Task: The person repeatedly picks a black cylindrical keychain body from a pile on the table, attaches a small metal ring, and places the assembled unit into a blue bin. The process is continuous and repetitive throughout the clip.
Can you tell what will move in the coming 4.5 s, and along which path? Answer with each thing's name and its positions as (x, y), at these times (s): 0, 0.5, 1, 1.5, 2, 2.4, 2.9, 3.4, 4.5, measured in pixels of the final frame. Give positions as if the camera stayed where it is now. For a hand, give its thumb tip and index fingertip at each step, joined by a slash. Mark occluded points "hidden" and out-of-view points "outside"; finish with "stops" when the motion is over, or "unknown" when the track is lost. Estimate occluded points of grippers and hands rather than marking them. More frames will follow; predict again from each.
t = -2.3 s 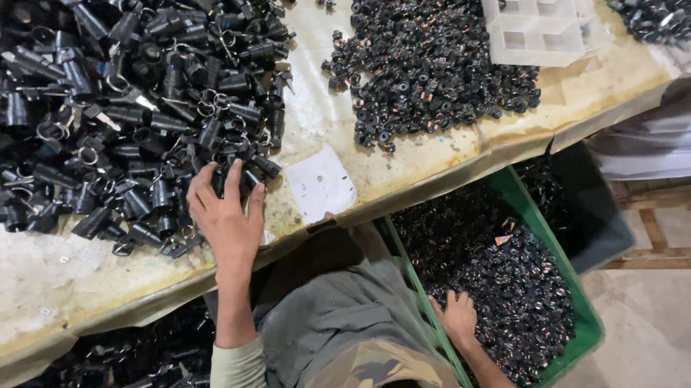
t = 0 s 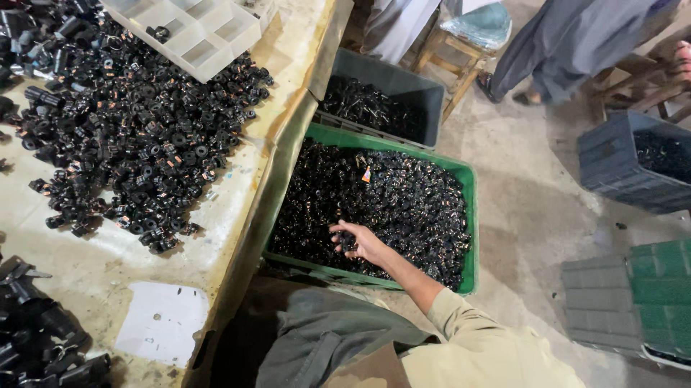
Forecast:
handful of small black contact caps: (345, 239) (343, 244) (320, 265) (287, 344) (268, 349) (272, 347) (287, 350) (302, 362) hidden
right hand: (337, 222)/(325, 227) (327, 229)/(316, 230) (312, 254)/(303, 262) (284, 370)/(283, 364) (267, 372)/(265, 364) (268, 367)/(265, 363) (283, 378)/(278, 375) (277, 356)/(283, 376) (238, 313)/(234, 325)

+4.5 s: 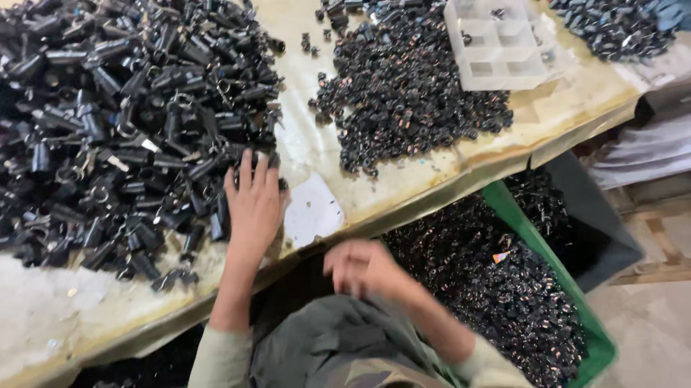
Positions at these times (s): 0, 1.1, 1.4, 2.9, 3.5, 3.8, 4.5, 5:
handful of small black contact caps: hidden (325, 323) (329, 317) (340, 317) (340, 327) (342, 303) (336, 310) (331, 316)
black cylindrical key lock body: (253, 172) (267, 337) (268, 295) hidden hidden hidden hidden hidden
black cylindrical key lock body: hidden hidden hidden hidden (183, 250) (302, 314) (307, 337) hidden
left hand: (290, 186)/(275, 162) (278, 341)/(260, 316) (280, 301)/(271, 280) (220, 297)/(205, 299) (209, 256)/(192, 245) (315, 321)/(303, 285) (309, 343)/(292, 316) (216, 275)/(195, 269)
right hand: (345, 260)/(334, 264) (317, 338)/(307, 323) (323, 336)/(321, 323) (336, 324)/(327, 323) (346, 326)/(335, 321) (336, 302)/(337, 299) (322, 318)/(316, 314) (339, 309)/(319, 313)

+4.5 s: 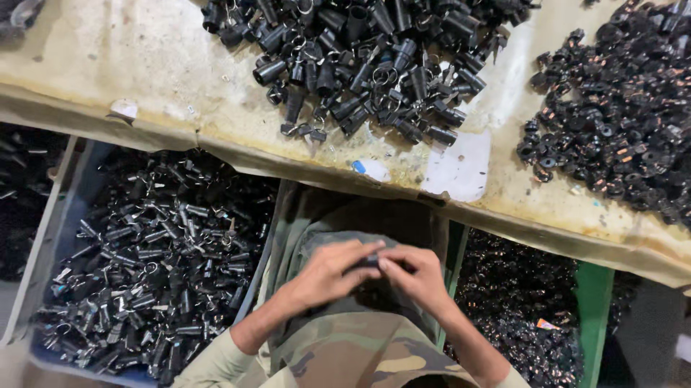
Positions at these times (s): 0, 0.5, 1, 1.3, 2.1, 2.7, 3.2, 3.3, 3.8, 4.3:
black cylindrical key lock body: hidden hidden (333, 126) (378, 261) (365, 292) hidden hidden hidden hidden hidden
handful of small black contact caps: hidden hidden hidden hidden hidden hidden (495, 298) (493, 298) (554, 325) (393, 287)
left hand: (368, 270)/(374, 239) (344, 157)/(335, 139) (351, 138)/(336, 119) (387, 275)/(391, 240) (358, 295)/(387, 265) (230, 222)/(216, 202) (274, 215)/(272, 202) (294, 201)/(290, 188) (371, 143)/(371, 123) (414, 159)/(419, 127)
right hand: (386, 256)/(382, 249) (404, 261)/(382, 249) (402, 277)/(397, 263) (400, 262)/(405, 256) (375, 292)/(370, 295) (498, 283)/(549, 283) (483, 280)/(491, 278) (498, 278)/(493, 273) (579, 325)/(575, 309) (391, 265)/(378, 263)

